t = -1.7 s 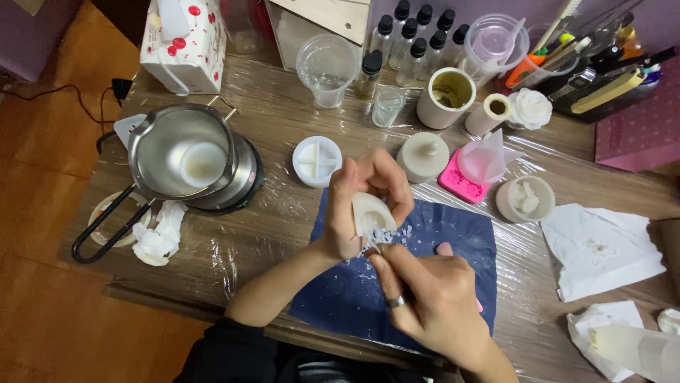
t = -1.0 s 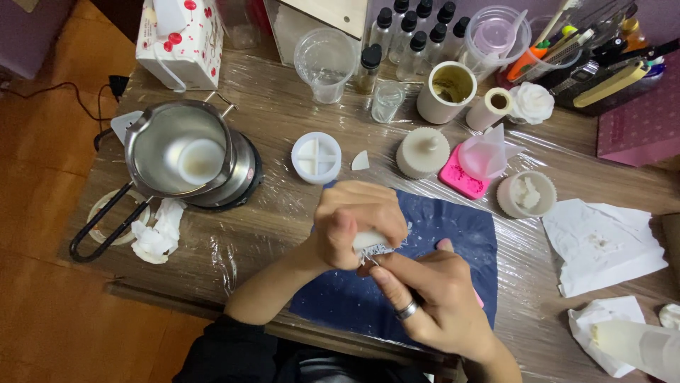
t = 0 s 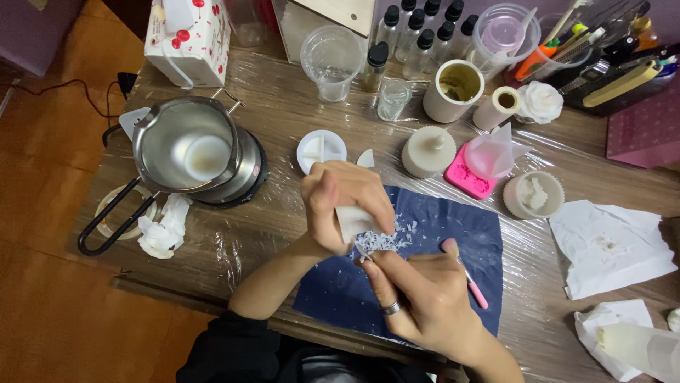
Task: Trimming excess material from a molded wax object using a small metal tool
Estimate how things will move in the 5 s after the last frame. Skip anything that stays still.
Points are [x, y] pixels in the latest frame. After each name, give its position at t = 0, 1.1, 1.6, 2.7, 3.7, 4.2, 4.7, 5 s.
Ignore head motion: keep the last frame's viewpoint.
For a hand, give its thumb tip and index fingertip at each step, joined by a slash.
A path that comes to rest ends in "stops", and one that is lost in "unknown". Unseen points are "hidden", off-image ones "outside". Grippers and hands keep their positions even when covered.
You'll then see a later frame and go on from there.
white molded wax piece: [355, 221] [367, 198] [399, 195] [422, 196] [414, 214] [396, 215] [392, 235] [393, 239]
thin metal carving tool: [367, 255] [375, 224] [403, 214] [459, 211] [431, 217] [415, 224] [404, 241] [394, 247]
left hand: [330, 176]/[387, 231] [328, 163]/[400, 205] [378, 193]/[424, 193] [453, 232]/[448, 182] [459, 233]/[441, 209] [451, 234]/[421, 216] [426, 225]/[416, 230] [414, 240]/[405, 238]
right hand: [374, 268]/[374, 269] [378, 238]/[378, 242] [403, 228]/[404, 212] [468, 216]/[473, 206] [466, 234]/[465, 220] [466, 246]/[450, 232] [455, 247]/[432, 233] [451, 275]/[430, 249]

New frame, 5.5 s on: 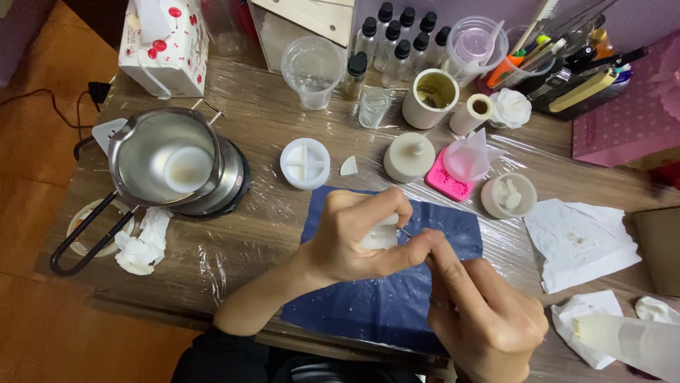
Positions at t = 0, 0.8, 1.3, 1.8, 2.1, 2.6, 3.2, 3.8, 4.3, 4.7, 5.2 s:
white molded wax piece: [381, 234] [385, 254] [377, 238] [384, 250] [387, 255] [376, 255] [380, 261] [388, 259] [385, 258] [403, 252] [445, 218]
thin metal carving tool: [406, 234] [393, 255] [387, 234] [415, 263] [417, 266] [442, 274] [442, 273] [462, 275] [471, 275] [482, 275] [489, 234]
left hand: [435, 238]/[399, 228] [415, 247]/[389, 253] [406, 226]/[393, 231] [403, 244]/[384, 247] [408, 254]/[399, 260] [409, 277]/[389, 253] [419, 275]/[409, 263] [428, 280]/[429, 263] [407, 255]/[408, 265] [428, 288]/[411, 250] [441, 240]/[450, 210]
right hand: [445, 244]/[438, 232] [455, 278]/[419, 252] [434, 249]/[418, 234] [439, 264]/[416, 245] [450, 275]/[423, 255] [451, 277]/[450, 274] [445, 274]/[451, 277] [470, 274]/[473, 277] [471, 278]/[477, 272] [486, 275]/[483, 256] [456, 224]/[466, 211]

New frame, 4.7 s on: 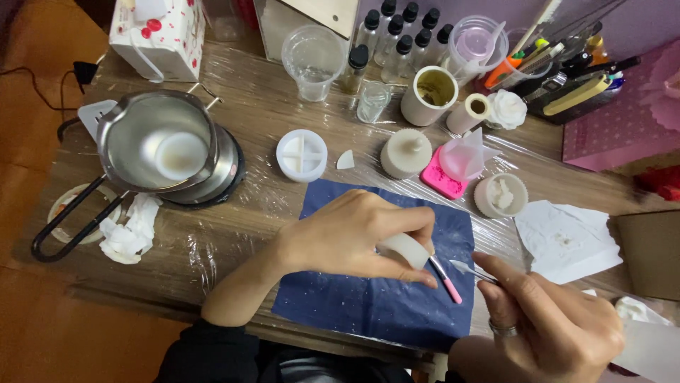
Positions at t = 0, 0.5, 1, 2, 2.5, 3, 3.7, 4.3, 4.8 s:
white molded wax piece: [404, 250] [445, 218] [424, 206] [428, 217] [405, 202] [397, 203] [397, 186] [408, 212] [410, 220]
thin metal carving tool: [480, 274] [488, 235] [443, 249] [486, 239] [466, 231] [436, 241] [438, 242] [410, 246] [410, 230]
left hand: [428, 286]/[411, 249] [441, 239]/[451, 209] [423, 203]/[448, 191] [432, 237]/[448, 209] [408, 197]/[435, 187] [404, 203]/[419, 196] [415, 208]/[420, 167] [426, 260]/[429, 213] [424, 247]/[433, 210]
right hand: [485, 275]/[482, 257] [455, 224]/[466, 211] [425, 249]/[426, 225] [454, 223]/[456, 220] [446, 232]/[445, 214] [429, 255]/[422, 236] [438, 253]/[428, 231] [418, 276]/[409, 241] [418, 258]/[407, 239]

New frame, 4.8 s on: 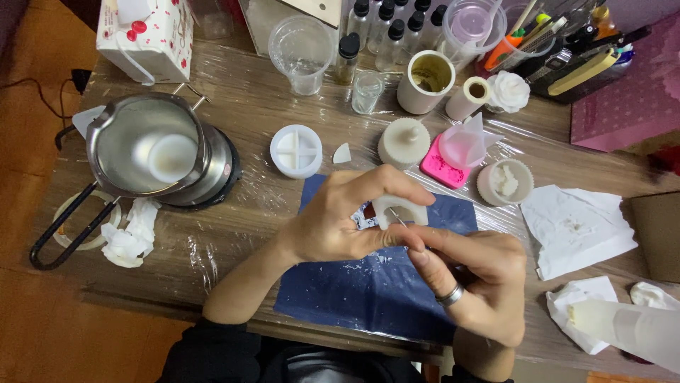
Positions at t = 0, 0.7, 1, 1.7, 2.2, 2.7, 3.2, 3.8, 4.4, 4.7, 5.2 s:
white molded wax piece: [399, 213] [404, 209] [396, 200] [367, 179] [350, 185] [361, 192] [366, 175] [370, 177] [372, 195] [374, 205] [374, 204]
thin metal carving tool: [402, 222] [403, 223] [404, 210] [417, 219] [412, 214] [414, 213] [419, 218] [434, 226] [423, 223] [400, 241] [421, 234]
left hand: [414, 240]/[424, 201] [415, 238]/[433, 192] [416, 228]/[418, 181] [407, 204]/[385, 160] [396, 197]/[375, 182] [407, 203]/[388, 194] [408, 184]/[396, 163] [409, 196]/[410, 171] [382, 188]/[399, 184] [371, 182]/[411, 205] [348, 200]/[405, 210]
right hand: [411, 251]/[399, 232] [410, 247]/[404, 227] [411, 236]/[403, 217] [415, 229]/[411, 208] [422, 226]/[420, 203] [425, 226]/[418, 202] [432, 239]/[428, 214] [437, 248]/[438, 221] [438, 247]/[428, 219] [416, 255]/[403, 230] [430, 256]/[424, 230]

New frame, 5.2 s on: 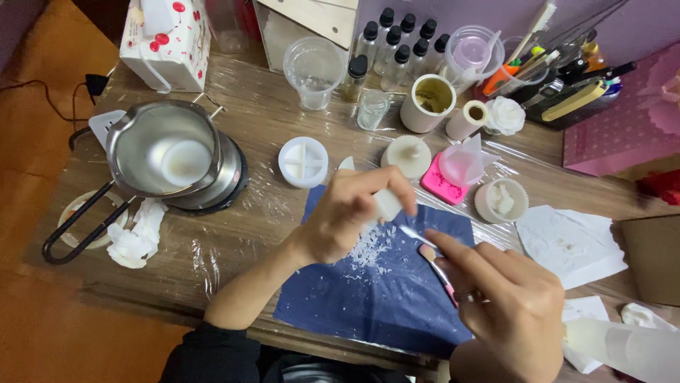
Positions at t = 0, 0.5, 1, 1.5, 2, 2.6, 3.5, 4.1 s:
white molded wax piece: [382, 207] [372, 223] [391, 249] [383, 228] [384, 219] [358, 234] [346, 230] [352, 244]
thin metal carving tool: [423, 240] [393, 253] [418, 268] [411, 248] [385, 244] [369, 248] [359, 245] hidden
left hand: [363, 201]/[410, 216] [354, 200]/[385, 241] [402, 231]/[408, 255] [356, 219]/[396, 245] [367, 196]/[395, 240] [341, 199]/[378, 245] [331, 199]/[371, 239] [355, 218]/[367, 250]
right hand: [431, 261]/[427, 237] [415, 251]/[406, 243] [416, 266]/[425, 250] [409, 251]/[423, 234] [437, 252]/[394, 221] [398, 238]/[372, 231] [399, 261]/[365, 227] [402, 248]/[362, 239]

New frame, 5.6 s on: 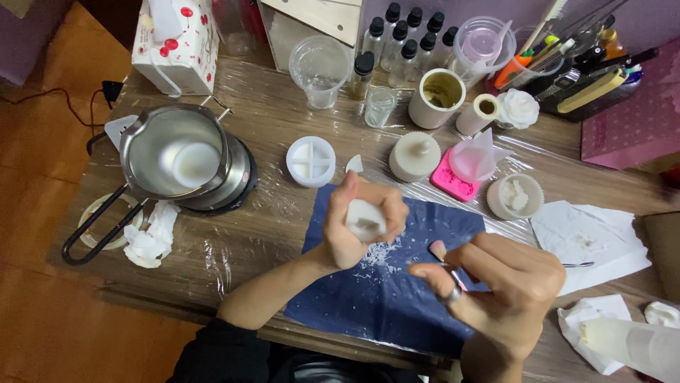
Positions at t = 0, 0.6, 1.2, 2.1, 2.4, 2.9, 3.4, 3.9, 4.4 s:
white molded wax piece: [364, 220] [400, 236] [421, 237] [415, 230] [412, 243] [409, 247] [397, 238] [388, 245] [376, 215]
thin metal carving tool: [467, 266] [444, 252] [469, 241] [463, 264] [426, 258] [430, 256] [421, 244] [417, 241] [417, 218]
left hand: [350, 176]/[384, 235] [396, 212]/[426, 228] [428, 222]/[432, 220] [437, 278]/[445, 216] [438, 280]/[464, 228] [443, 266]/[445, 238] [432, 251]/[434, 223] [438, 241]/[436, 232] [427, 223]/[396, 221]
right hand: [413, 267]/[447, 274] [437, 242]/[447, 230] [452, 238]/[442, 223] [437, 257]/[434, 260] [437, 273]/[424, 263] [440, 262]/[425, 260] [444, 253]/[415, 243] [447, 241]/[417, 238] [450, 223]/[427, 200]

